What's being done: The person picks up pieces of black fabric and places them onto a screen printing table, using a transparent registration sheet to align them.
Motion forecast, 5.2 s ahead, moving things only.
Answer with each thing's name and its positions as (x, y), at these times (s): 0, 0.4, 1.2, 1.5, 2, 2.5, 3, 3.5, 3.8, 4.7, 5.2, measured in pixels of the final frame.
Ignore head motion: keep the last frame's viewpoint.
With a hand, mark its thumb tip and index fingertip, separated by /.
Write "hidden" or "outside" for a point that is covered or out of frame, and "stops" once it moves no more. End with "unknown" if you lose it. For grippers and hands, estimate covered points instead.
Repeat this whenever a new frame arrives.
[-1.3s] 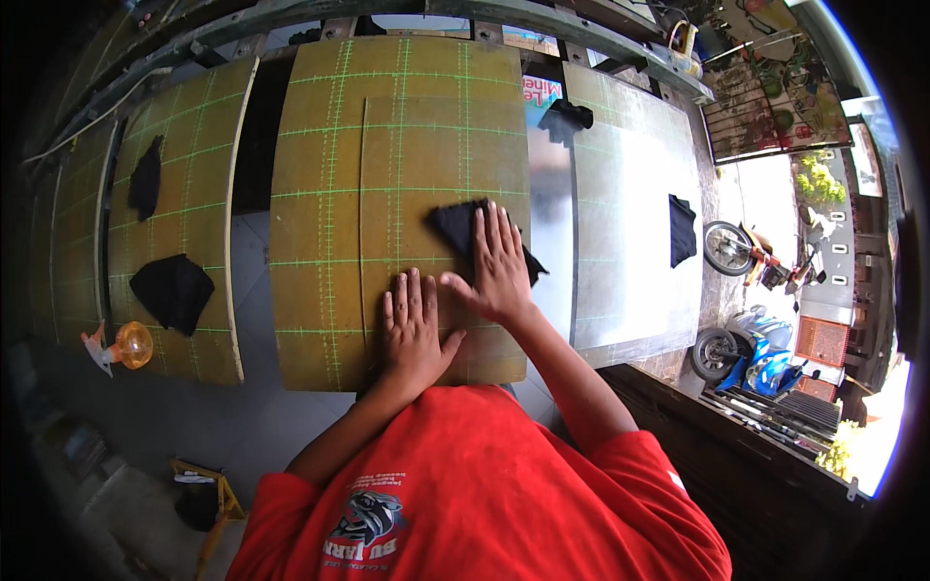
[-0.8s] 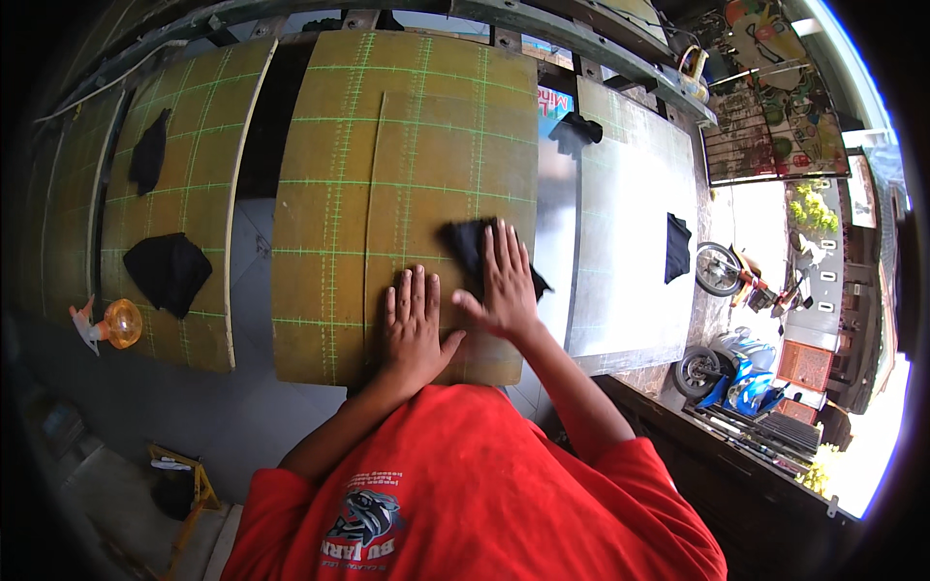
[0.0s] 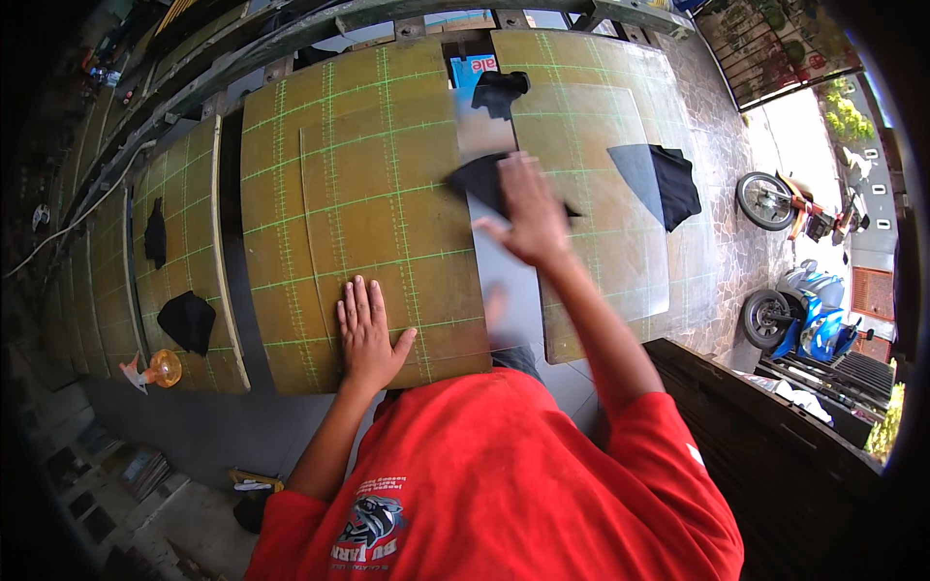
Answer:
black fabric piece: (501, 189) (408, 247) (572, 275) (583, 270) (600, 275) (594, 241) (593, 204) (494, 294) (451, 383) (351, 285) (342, 268)
right hand: (482, 220)/(517, 161) (378, 296)/(400, 220) (548, 302)/(591, 249) (547, 290)/(603, 254) (555, 291)/(615, 259) (547, 258)/(606, 220) (569, 227)/(599, 185) (489, 304)/(492, 278) (464, 385)/(451, 376) (534, 471)/(543, 452) (567, 475)/(574, 463)

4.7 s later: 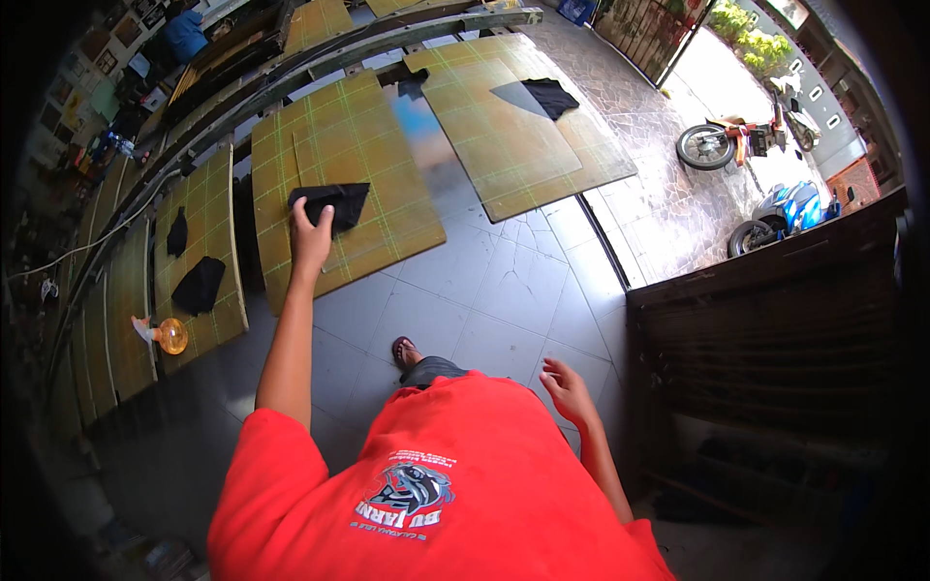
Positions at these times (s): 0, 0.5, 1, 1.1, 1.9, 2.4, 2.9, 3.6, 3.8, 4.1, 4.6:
black fabric piece: (331, 205) (325, 207) (498, 264) (487, 255) (444, 236) (440, 231) (505, 289) (354, 182) (361, 170) stops
left hand: (330, 208)/(313, 199) (344, 206)/(339, 198) (505, 276)/(507, 271) (495, 271)/(497, 265) (383, 222)/(370, 195) (379, 223)/(371, 195) (382, 223)/(371, 196) (330, 169)/(310, 168) (367, 175)/(345, 159) (585, 171)/(578, 149) (673, 180)/(669, 172)
right hand: (540, 374)/(545, 359) (588, 395)/(592, 386) (513, 259)/(496, 259) (506, 256)/(491, 260) (464, 225)/(443, 227) (462, 223)/(440, 224) (532, 272)/(514, 269) (449, 191)/(448, 164) (562, 223)/(564, 214) (658, 283)/(661, 274) (709, 233)/(711, 225)

